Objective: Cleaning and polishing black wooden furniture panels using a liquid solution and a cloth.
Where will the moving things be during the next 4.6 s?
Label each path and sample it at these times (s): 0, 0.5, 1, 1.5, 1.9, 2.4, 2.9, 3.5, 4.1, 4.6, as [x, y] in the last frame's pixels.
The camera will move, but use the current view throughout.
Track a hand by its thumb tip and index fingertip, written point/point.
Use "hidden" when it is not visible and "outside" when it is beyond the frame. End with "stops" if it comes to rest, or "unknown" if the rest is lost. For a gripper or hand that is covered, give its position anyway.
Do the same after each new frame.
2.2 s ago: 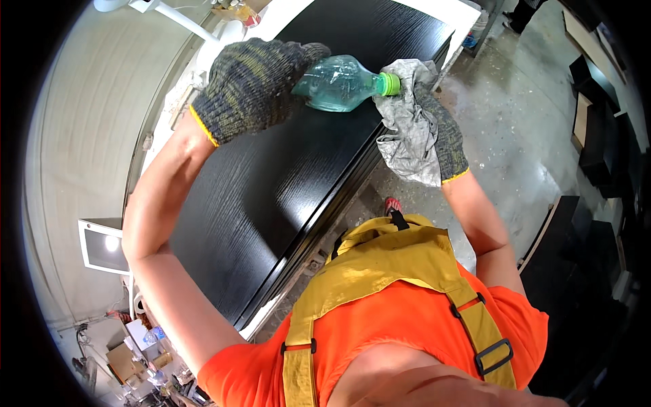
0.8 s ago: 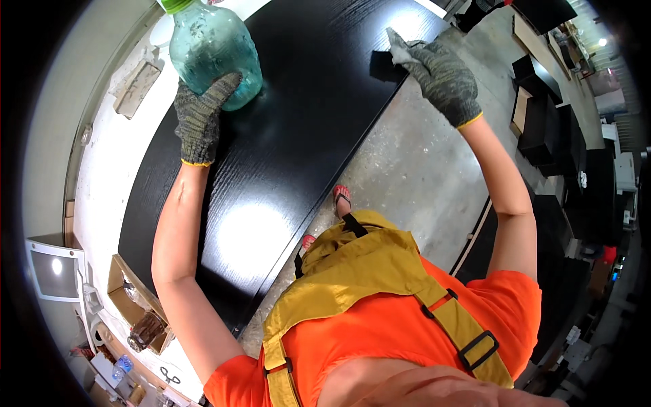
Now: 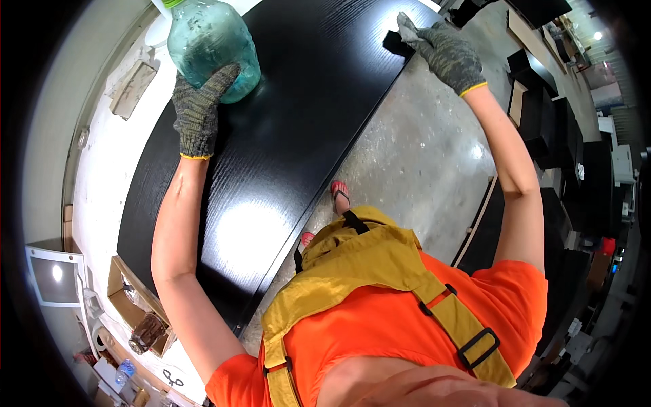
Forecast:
green plastic bottle: [212, 49] [194, 47] [120, 106] [92, 193] [102, 188] [94, 201] [101, 221] [132, 311] [71, 251] [140, 91]
grey cloth: [409, 31] [412, 15] [372, 6] [291, 146] [268, 25] [297, 32] [154, 230] [186, 105] [131, 184] outside
left hand: [232, 66]/[211, 52] [213, 63]/[198, 52] [142, 113]/[124, 107] [104, 194]/[99, 188] [117, 190]/[104, 186] [110, 199]/[95, 196] [84, 222]/[76, 231] [138, 310]/[128, 307] [85, 244]/[76, 240] [160, 96]/[139, 96]
right hand: [410, 40]/[414, 32] [407, 19]/[404, 8] [387, 21]/[361, 6] [312, 168]/[288, 156] [276, 35]/[274, 32] [315, 41]/[296, 41] [171, 210]/[155, 215] [190, 115]/[184, 103] [132, 187]/[141, 168] outside

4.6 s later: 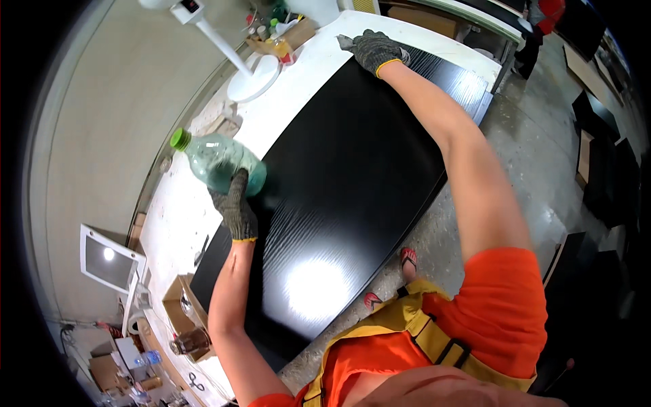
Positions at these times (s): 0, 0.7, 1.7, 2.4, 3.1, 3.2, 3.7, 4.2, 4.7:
green plastic bottle: [222, 163] [220, 168] [215, 170] [215, 170] [210, 164] [204, 167] [167, 317] [241, 353] [242, 351]
grey cloth: [353, 44] [440, 66] [419, 135] [461, 102] [296, 131] [308, 200] [397, 58] [226, 321] [254, 188]
left hand: [239, 173]/[221, 165] [237, 176]/[223, 167] [234, 178]/[218, 165] [233, 178]/[221, 164] [228, 170]/[215, 166] [223, 167]/[205, 167] [189, 323]/[176, 315] [248, 350]/[241, 357] [254, 349]/[244, 359]
right hand: [350, 43]/[357, 42] [445, 69]/[437, 56] [426, 151]/[409, 133] [461, 119]/[451, 104] [306, 136]/[293, 137] [300, 258]/[284, 262] [403, 66]/[403, 52] [244, 325]/[228, 326] [260, 190]/[244, 184]

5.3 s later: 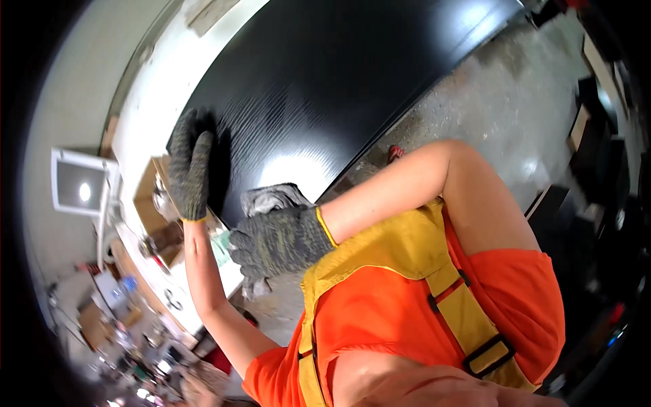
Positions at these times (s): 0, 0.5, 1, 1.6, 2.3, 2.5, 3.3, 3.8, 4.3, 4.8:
grey cloth: [267, 203] [456, 12] outside outside [235, 25] [206, 87] [228, 185] [231, 182] [224, 170] [213, 199]
black-stained yellow sponge: [196, 182] [196, 182] [196, 182] [196, 182] [196, 182] [196, 182] [209, 177] [209, 184] [210, 208] [250, 294]
left hand: [203, 134]/[197, 116] [220, 77]/[206, 61] [220, 80]/[206, 66] [229, 65]/[195, 63] [290, 233]/[258, 213] [281, 242]/[252, 221] [221, 173]/[208, 173] [223, 178]/[208, 184] [226, 200]/[215, 200] [269, 280]/[249, 292]
right hand: [265, 264]/[254, 257] [442, 47]/[429, 23] outside outside [268, 8]/[255, 4] [238, 54]/[223, 47] [271, 156]/[239, 156] [274, 150]/[243, 148] [265, 142]/[236, 132] [254, 140]/[224, 142]

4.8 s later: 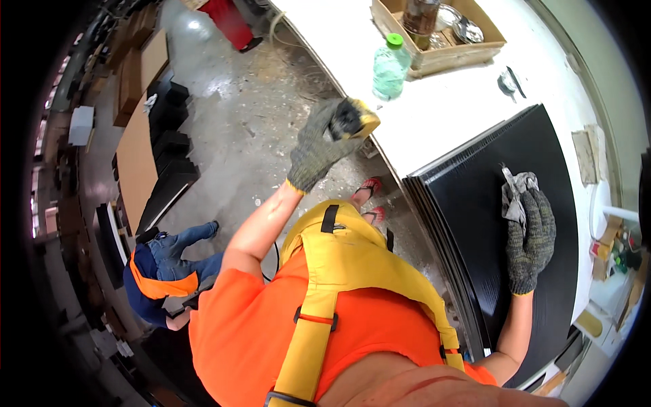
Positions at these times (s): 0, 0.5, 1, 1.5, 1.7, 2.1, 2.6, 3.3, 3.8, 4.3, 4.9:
grey cloth: [517, 195] [487, 187] [393, 102] [438, 93] [441, 97] [443, 99] [416, 44] stops
black-stained yellow sponge: [353, 120] [294, 144] [223, 114] [251, 78] [262, 72] [304, 46] [318, 24] [309, 33] [309, 36] [343, 41] [346, 46]
brown-stained plastic jar cover: [420, 14] [420, 14] [420, 14] [420, 14] [420, 14] [420, 14] [420, 14] outside outside outside outside
left hand: [359, 143]/[343, 106] [309, 161]/[301, 140] [240, 130]/[238, 118] [255, 102]/[258, 90] [268, 95]/[270, 83] [303, 73]/[310, 61] [319, 49]/[324, 39] [309, 56]/[309, 47] [307, 58]/[305, 48] [341, 69]/[340, 48] [345, 71]/[342, 52]
right hand: [515, 217]/[527, 191] [503, 217]/[512, 196] [443, 122]/[451, 104] [432, 118]/[449, 115] [432, 122]/[447, 118] [429, 123]/[450, 121] [452, 45]/[472, 42] outside [344, 11]/outside [465, 30]/[478, 40] [463, 28]/[468, 32]

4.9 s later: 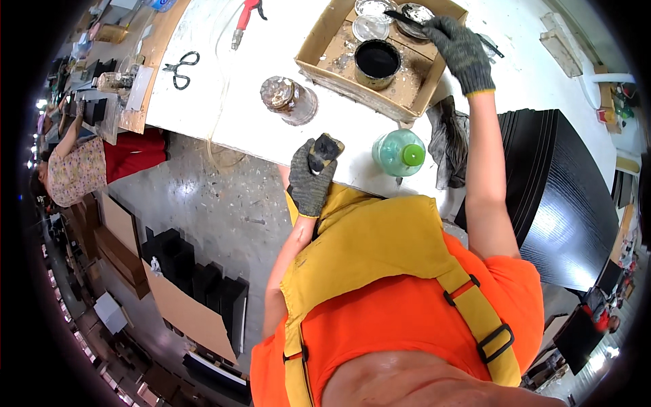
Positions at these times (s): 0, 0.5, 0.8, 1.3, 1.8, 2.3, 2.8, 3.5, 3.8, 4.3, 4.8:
black-stained yellow sponge: [324, 152] [339, 123] [344, 109] [351, 85] [350, 73] [357, 67] [358, 72] [357, 69] [350, 68] [352, 70] [358, 74]
thin metal blade: [406, 20] [387, 61] [387, 63] [400, 67] [401, 71] [393, 63] [392, 68] [403, 66] [391, 76] [386, 65] [405, 60]
left hand: [333, 161]/[312, 143] [352, 140]/[322, 110] [357, 126]/[328, 96] [362, 101]/[335, 73] [362, 90]/[333, 62] [365, 87]/[341, 55] [360, 93]/[343, 62] [358, 84]/[342, 58] [357, 82]/[336, 56] [363, 84]/[342, 60] [364, 94]/[344, 63]
right hand: [424, 31]/[425, 26] [395, 57]/[396, 49] [393, 57]/[395, 50] [415, 73]/[418, 65] [420, 79]/[423, 72] [421, 71]/[412, 66] [417, 72]/[409, 68] [423, 75]/[413, 70] [416, 78]/[406, 73] [419, 85]/[409, 67] [428, 67]/[419, 60]

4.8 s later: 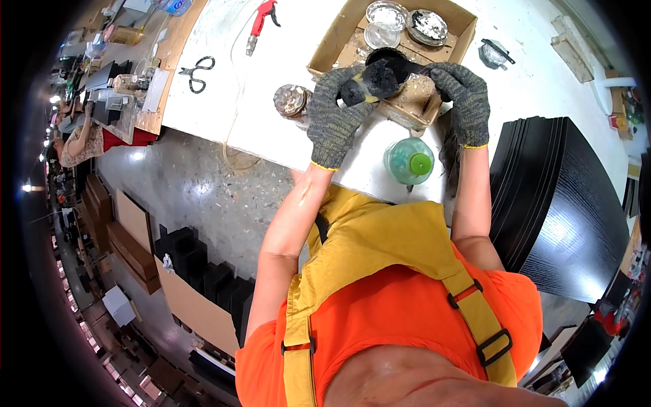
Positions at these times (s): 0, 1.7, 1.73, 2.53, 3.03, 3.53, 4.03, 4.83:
black-stained yellow sponge: [369, 82] [364, 81] [363, 81] [365, 84] [363, 114] [349, 136] [338, 147] [341, 153]
thin metal blade: [415, 68] [389, 69] [388, 70] [416, 75] [444, 35] [426, 20] [422, 32] [417, 21]
left hand: [375, 102]/[355, 71] [369, 96]/[356, 71] [368, 96]/[354, 70] [371, 100]/[351, 76] [368, 131]/[347, 103] [354, 153]/[334, 125] [345, 161]/[329, 140] [347, 168]/[332, 145]
right hand: [437, 75]/[429, 68] [428, 96]/[411, 71] [428, 99]/[411, 74] [441, 76]/[428, 71] [462, 57]/[456, 48] [434, 24]/[437, 19] [434, 26]/[442, 17] [433, 35]/[428, 25]

